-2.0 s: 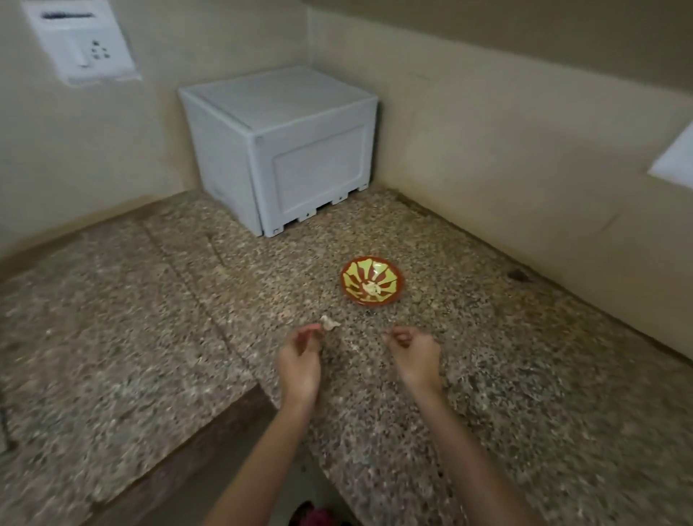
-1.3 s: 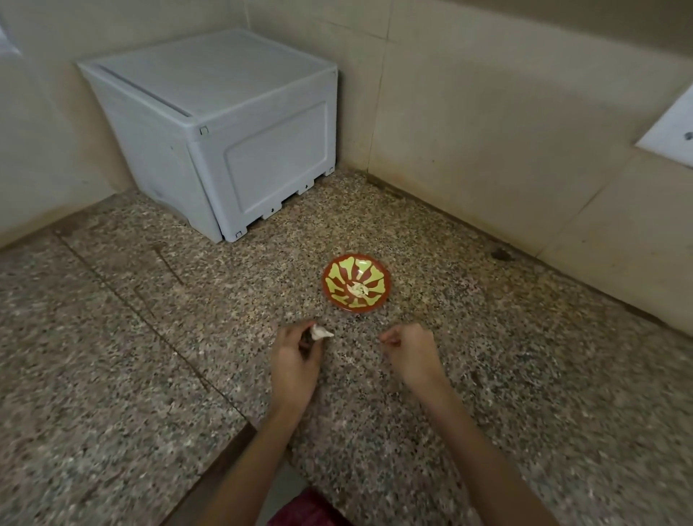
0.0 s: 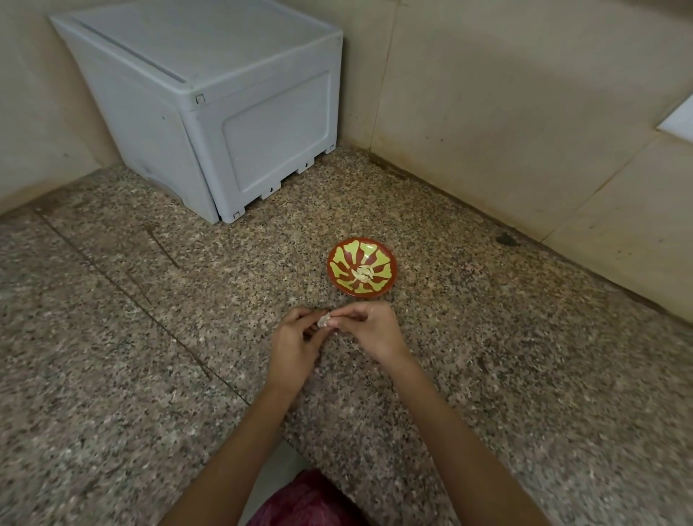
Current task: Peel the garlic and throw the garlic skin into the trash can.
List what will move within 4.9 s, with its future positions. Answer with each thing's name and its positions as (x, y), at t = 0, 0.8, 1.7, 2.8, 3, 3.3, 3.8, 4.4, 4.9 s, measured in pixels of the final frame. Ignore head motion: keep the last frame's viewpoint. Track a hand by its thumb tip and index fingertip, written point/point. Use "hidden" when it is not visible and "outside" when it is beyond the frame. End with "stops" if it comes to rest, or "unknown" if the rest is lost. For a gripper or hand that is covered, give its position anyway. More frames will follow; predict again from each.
partial garlic bulb: (324, 321) (324, 335) stops
small garlic clove: hidden hidden (376, 354) (381, 361) (379, 363) (385, 364) (392, 362) (388, 360) (395, 358)
left hand: (330, 330)/(326, 311) (340, 346)/(331, 320) (357, 361)/(364, 345) (366, 357)/(373, 357) (363, 358)/(371, 361) (372, 368)/(381, 362) (381, 362)/(385, 354) (377, 356)/(382, 347) (388, 362)/(389, 350)
right hand: (331, 325)/(331, 316) (377, 348)/(371, 347) (383, 356)/(378, 348) (390, 370)/(386, 362) (388, 372)/(383, 365) (394, 367)/(388, 364) (397, 366)/(389, 366) (396, 360)/(389, 367) (400, 357)/(393, 362)

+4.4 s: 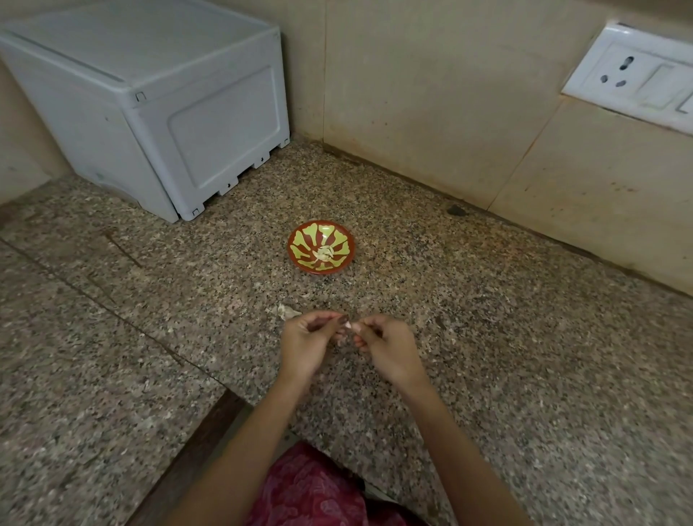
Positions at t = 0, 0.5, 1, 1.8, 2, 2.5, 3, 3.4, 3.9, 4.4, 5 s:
left hand: (339, 322)/(343, 314) (349, 327)/(349, 316) (347, 324)/(349, 316) (350, 323)/(356, 317) (344, 320)/(349, 314) (340, 317)/(344, 310) (347, 322)/(357, 317) stops
right hand: (357, 324)/(352, 332) (361, 322)/(355, 327) (363, 320)/(355, 324) (362, 315)/(358, 316) (355, 324)/(357, 313) (360, 326)/(358, 317) (361, 329)/(361, 320) (358, 335)/(362, 329) (360, 330)/(360, 319) stops

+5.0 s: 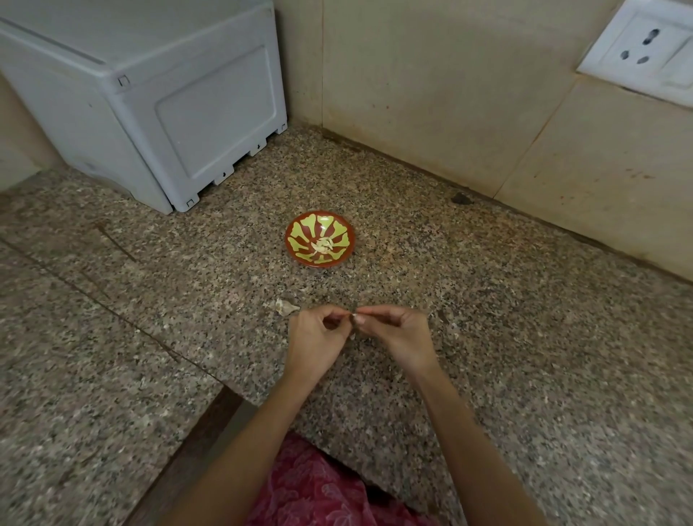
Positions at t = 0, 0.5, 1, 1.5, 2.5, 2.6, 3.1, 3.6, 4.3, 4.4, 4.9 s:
left hand: (348, 318)/(352, 314) (340, 322)/(344, 316) (345, 319)/(348, 314) (351, 321)/(359, 310) (348, 319)/(355, 301) (350, 319)/(355, 294) (350, 316)/(352, 308) (345, 320)/(347, 310) (353, 326)/(359, 313) (349, 323)/(355, 310) (345, 325)/(354, 303)

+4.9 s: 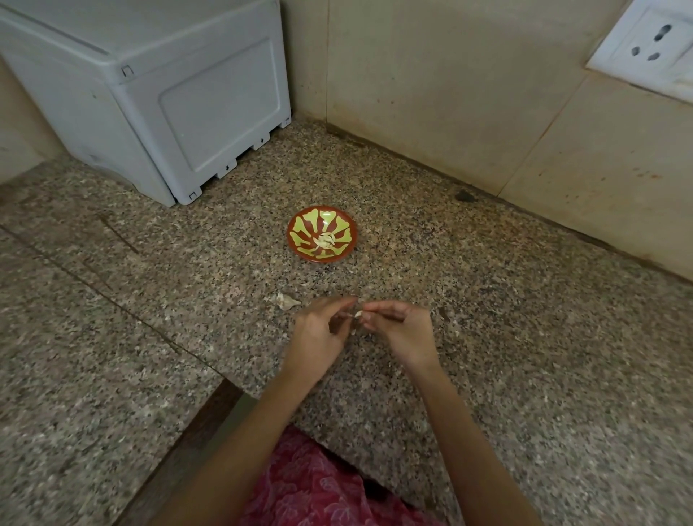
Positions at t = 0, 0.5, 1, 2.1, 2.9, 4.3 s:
small garlic clove: (358, 314) (368, 288) stops
garlic skin scraps: hidden (347, 317) hidden hidden (355, 350) outside
left hand: (346, 321)/(355, 299) (328, 318)/(343, 303) (294, 334)/(303, 305) (292, 353)/(307, 335) (364, 350)/(356, 343) outside
right hand: (364, 318)/(363, 309) (375, 288)/(371, 280) (357, 306)/(342, 290) (379, 332)/(376, 322) (394, 337)/(390, 325) outside

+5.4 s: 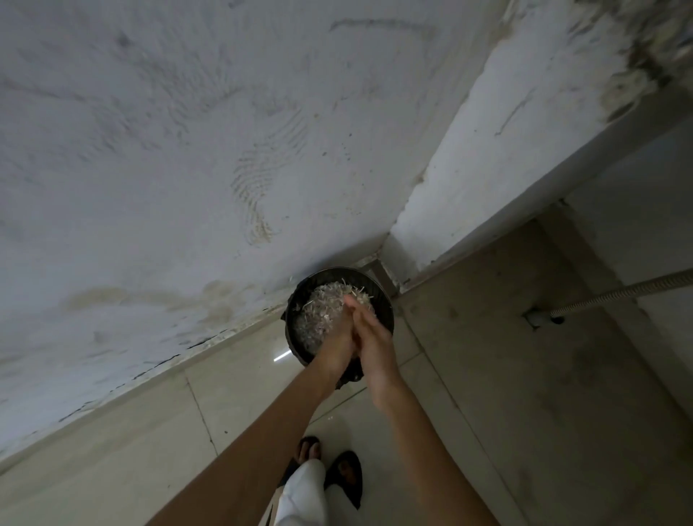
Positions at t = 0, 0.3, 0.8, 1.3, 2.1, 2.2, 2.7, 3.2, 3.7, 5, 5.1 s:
left hand: (358, 305)/(369, 306) (361, 302)/(375, 293) unknown
right hand: (355, 316)/(345, 300) (398, 322)/(389, 307) unknown

